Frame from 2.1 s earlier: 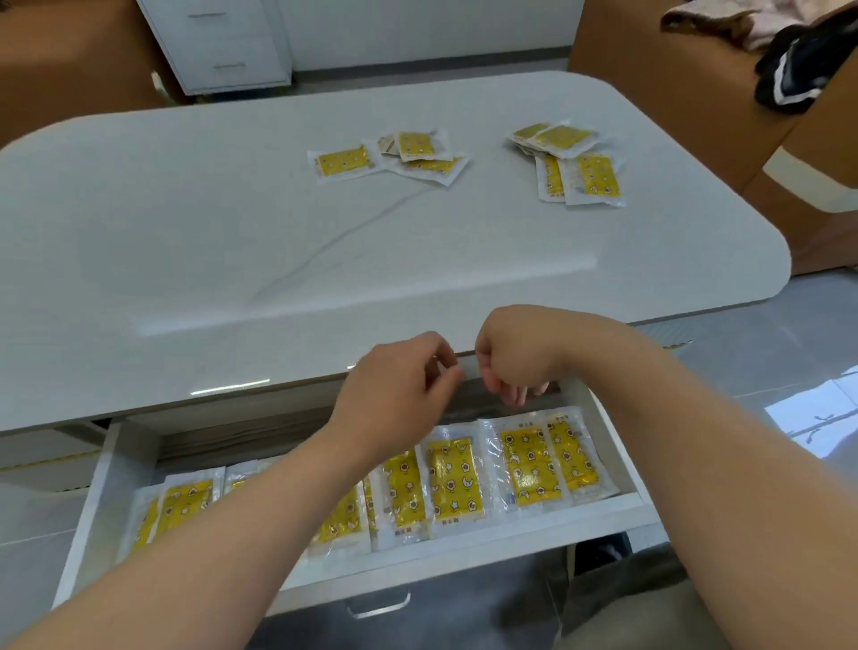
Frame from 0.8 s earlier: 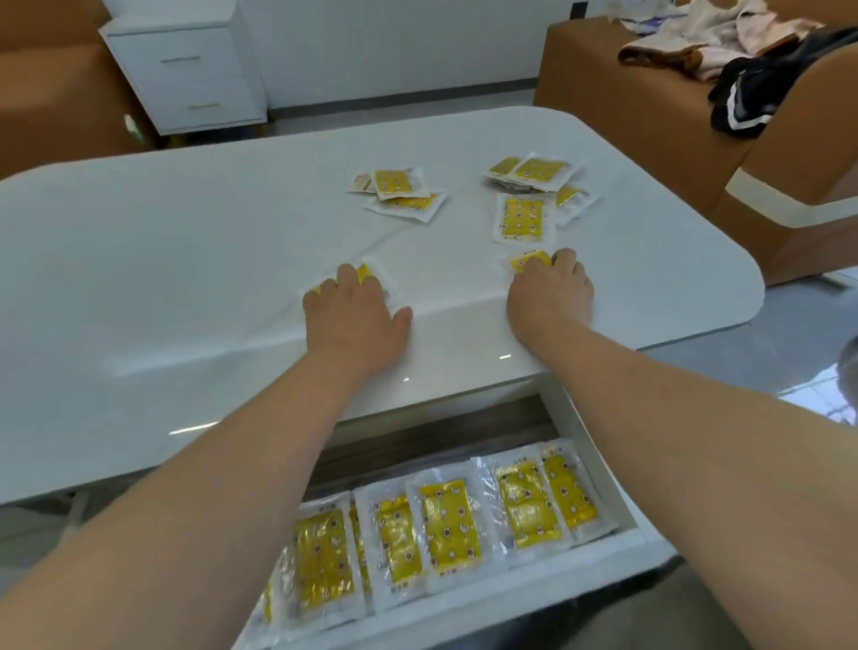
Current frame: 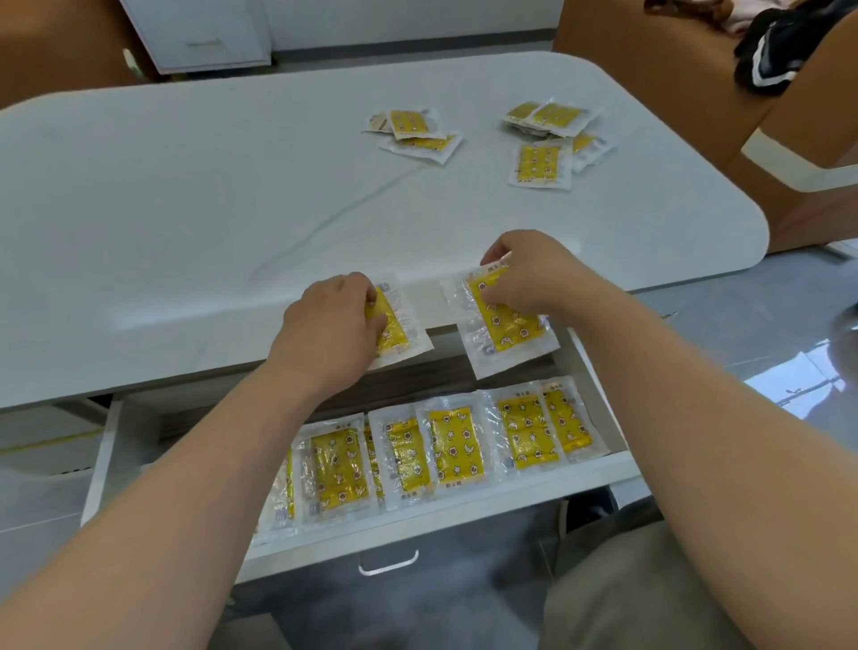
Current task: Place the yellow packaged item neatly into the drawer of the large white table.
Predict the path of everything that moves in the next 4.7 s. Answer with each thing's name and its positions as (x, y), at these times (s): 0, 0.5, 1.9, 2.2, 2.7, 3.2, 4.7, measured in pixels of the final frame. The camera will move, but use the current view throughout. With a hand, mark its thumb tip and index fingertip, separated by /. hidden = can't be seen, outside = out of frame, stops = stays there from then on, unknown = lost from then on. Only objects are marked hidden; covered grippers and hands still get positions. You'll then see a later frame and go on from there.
yellow packet: (379, 322) (385, 327) (375, 468) stops
yellow packet: (507, 312) (519, 390) (514, 427) stops
yellow packet: (409, 122) (409, 122) (409, 122) (409, 122) (409, 116) (396, 200) (347, 339)
yellow packet: (539, 163) (539, 163) (539, 163) (539, 163) (540, 157) (514, 186) (398, 315)
left hand: (382, 312)/(371, 294) (390, 313)/(369, 266) (442, 380)/(420, 373) (434, 194)/(423, 179) (452, 152)/(419, 134) (430, 232)/(411, 223) (327, 333)/(324, 322)
right hand: (492, 291)/(483, 264) (508, 374)/(498, 364) (491, 302)/(473, 318) (529, 190)/(542, 173) (505, 176)/(531, 153) (513, 191)/(517, 202) (382, 326)/(381, 267)

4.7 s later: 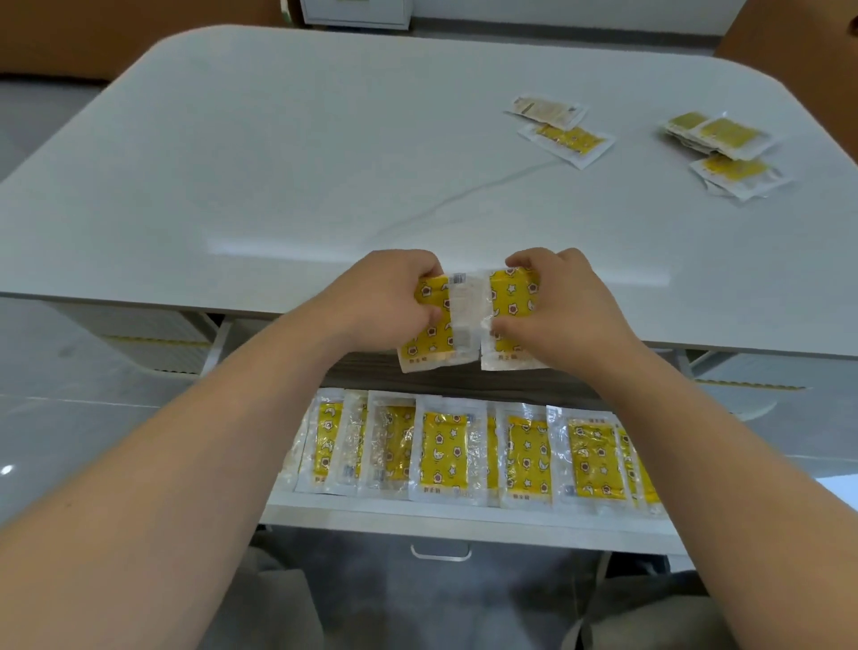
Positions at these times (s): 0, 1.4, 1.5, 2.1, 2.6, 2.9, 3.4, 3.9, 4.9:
yellow packet: (436, 319) (304, 437) stops
yellow packet: (512, 311) (351, 444) (351, 444) (361, 452) stops
yellow packet: (570, 139) (570, 139) (570, 139) (570, 139) (570, 139) (568, 139) (553, 190) (452, 294) (395, 324)
yellow packet: (731, 133) (731, 133) (731, 133) (731, 133) (731, 133) (737, 141) (642, 207) (534, 294) (469, 335)
left hand: (442, 311)/(441, 299) (297, 421)/(316, 379) (291, 413)/(314, 371) (418, 291)/(408, 296) (596, 185)/(574, 160) (607, 167)/(578, 149) (579, 229)/(552, 222) (462, 317)/(451, 311) (399, 296)/(422, 267)
right hand: (496, 319)/(508, 257) (357, 434)/(347, 403) (358, 440)/(353, 408) (500, 295)/(472, 295) (698, 188)/(752, 163) (685, 156)/(740, 125) (642, 226)/(650, 220) (549, 288)/(559, 286) (461, 326)/(479, 264)

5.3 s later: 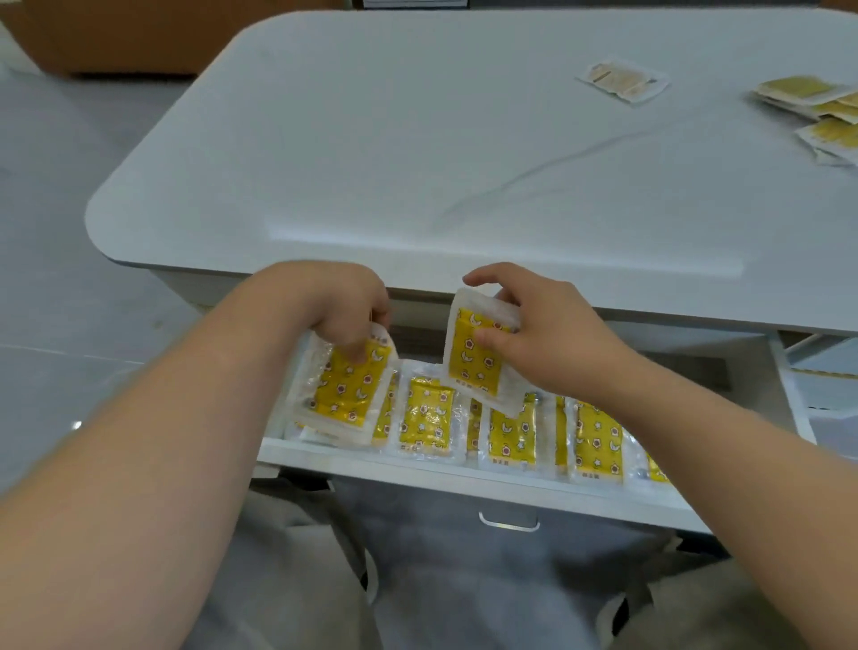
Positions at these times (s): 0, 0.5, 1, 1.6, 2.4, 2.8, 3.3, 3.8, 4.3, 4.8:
yellow packet: (349, 382) (325, 400) (323, 400) (340, 388) stops
yellow packet: (477, 351) (411, 386) (386, 406) (425, 406) stops
yellow packet with pale back: (623, 80) (623, 80) (623, 80) (623, 80) (625, 79) (638, 110) (605, 226) (544, 286) (550, 253) (537, 349)
yellow packet: (837, 137) (837, 137) (837, 137) (837, 137) (839, 135) (851, 135) (762, 215) (637, 270) (628, 283) (621, 300)
left hand: (365, 357)/(376, 336) (324, 383)/(341, 355) (320, 375)/(351, 335) (459, 302)/(446, 310) (681, 122)/(643, 78) (691, 123)/(634, 115) (649, 247)/(599, 223) (528, 308)/(540, 285) (563, 243)/(539, 254) (565, 321)/(542, 316)
right hand: (477, 327)/(466, 276) (421, 350)/(416, 323) (389, 376)/(383, 349) (525, 301)/(491, 308) (797, 152)/outside (796, 153)/(850, 150) (734, 228)/(751, 226) (628, 278)/(686, 230) (610, 295)/(666, 250) (627, 294)/(643, 266)

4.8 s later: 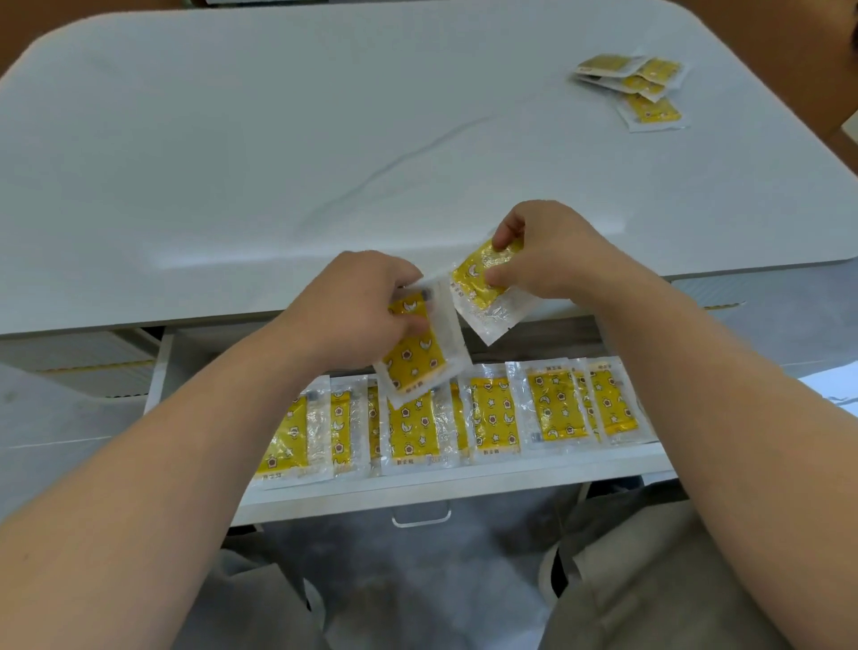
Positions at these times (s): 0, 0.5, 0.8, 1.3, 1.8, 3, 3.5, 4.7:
yellow packet with pale back: (417, 344) (447, 391) (503, 397) (523, 411) (524, 410) (509, 404) stops
yellow packet: (488, 281) (557, 351) (599, 381) (597, 392) stops
yellow packet: (653, 109) (653, 109) (653, 109) (653, 109) (653, 109) (658, 105) (657, 116) (559, 252)
yellow packet: (607, 63) (607, 63) (607, 63) (607, 63) (607, 63) (619, 67) (568, 92) (480, 276)
left hand: (428, 315)/(406, 314) (451, 367)/(460, 365) (512, 369)/(517, 353) (528, 403)/(537, 354) (519, 391)/(542, 347) (630, 105)/(629, 51) (589, 133)/(567, 124) (499, 279)/(460, 216)
right hand: (484, 278)/(494, 248) (560, 329)/(549, 300) (610, 335)/(574, 329) (604, 351)/(579, 356) (604, 387)/(583, 359) (643, 129)/(665, 101) (652, 132)/(667, 127) (543, 277)/(581, 218)

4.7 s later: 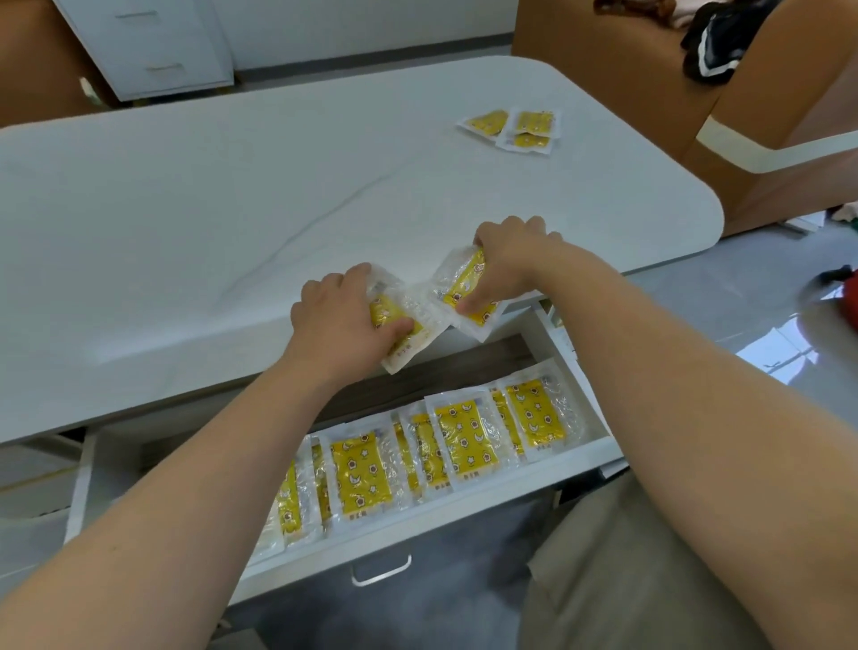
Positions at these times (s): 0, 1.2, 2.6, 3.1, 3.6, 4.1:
yellow packet: (469, 284) (507, 427) (504, 420) stops
yellow packet: (399, 319) (401, 463) hidden (402, 462) stops
yellow packet: (488, 123) (488, 123) (502, 120) (417, 188) (250, 340) (244, 358)
yellow packet: (535, 122) (535, 122) (535, 120) (465, 191) (322, 308) (320, 317)
yellow packet: (531, 141) (531, 141) (531, 141) (454, 225) (295, 364) (242, 376)
left hand: (412, 320)/(368, 268) (403, 443)/(403, 417) (490, 143)/(492, 119) (426, 228)/(416, 227) (264, 342)/(254, 334) (264, 350)/(216, 307)
right hand: (454, 310)/(480, 252) (499, 409)/(487, 390) (526, 132)/(538, 109) (455, 221)/(463, 186) (333, 342)/(332, 302) (311, 331)/(318, 272)

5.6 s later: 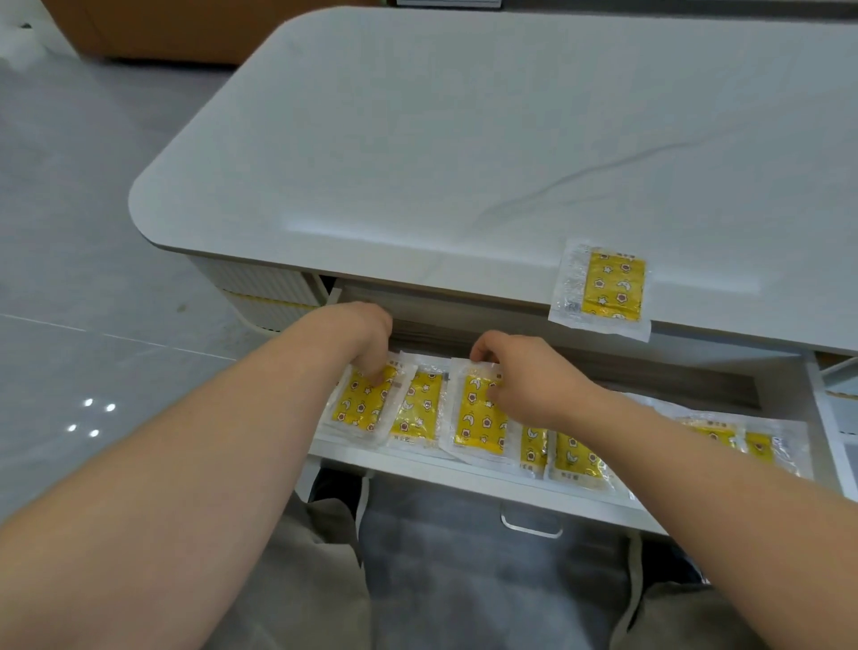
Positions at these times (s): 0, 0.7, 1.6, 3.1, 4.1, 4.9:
white table drawer: (550, 426) (550, 426) (550, 426) (550, 426) (528, 372) (523, 343)
yellow packet: (610, 287) (610, 287) (641, 312) (566, 431) (566, 431) hidden
left hand: (381, 383)/(376, 342) (490, 325)/(479, 316) (604, 310)/(614, 250) (532, 495)/(538, 395) (533, 405)/(564, 283) (499, 308)/(521, 287)
right hand: (497, 389)/(473, 358) (594, 266)/(571, 270) (624, 312)/(633, 274) (587, 498)/(592, 406) (585, 419)/(638, 271) (606, 324)/(647, 291)

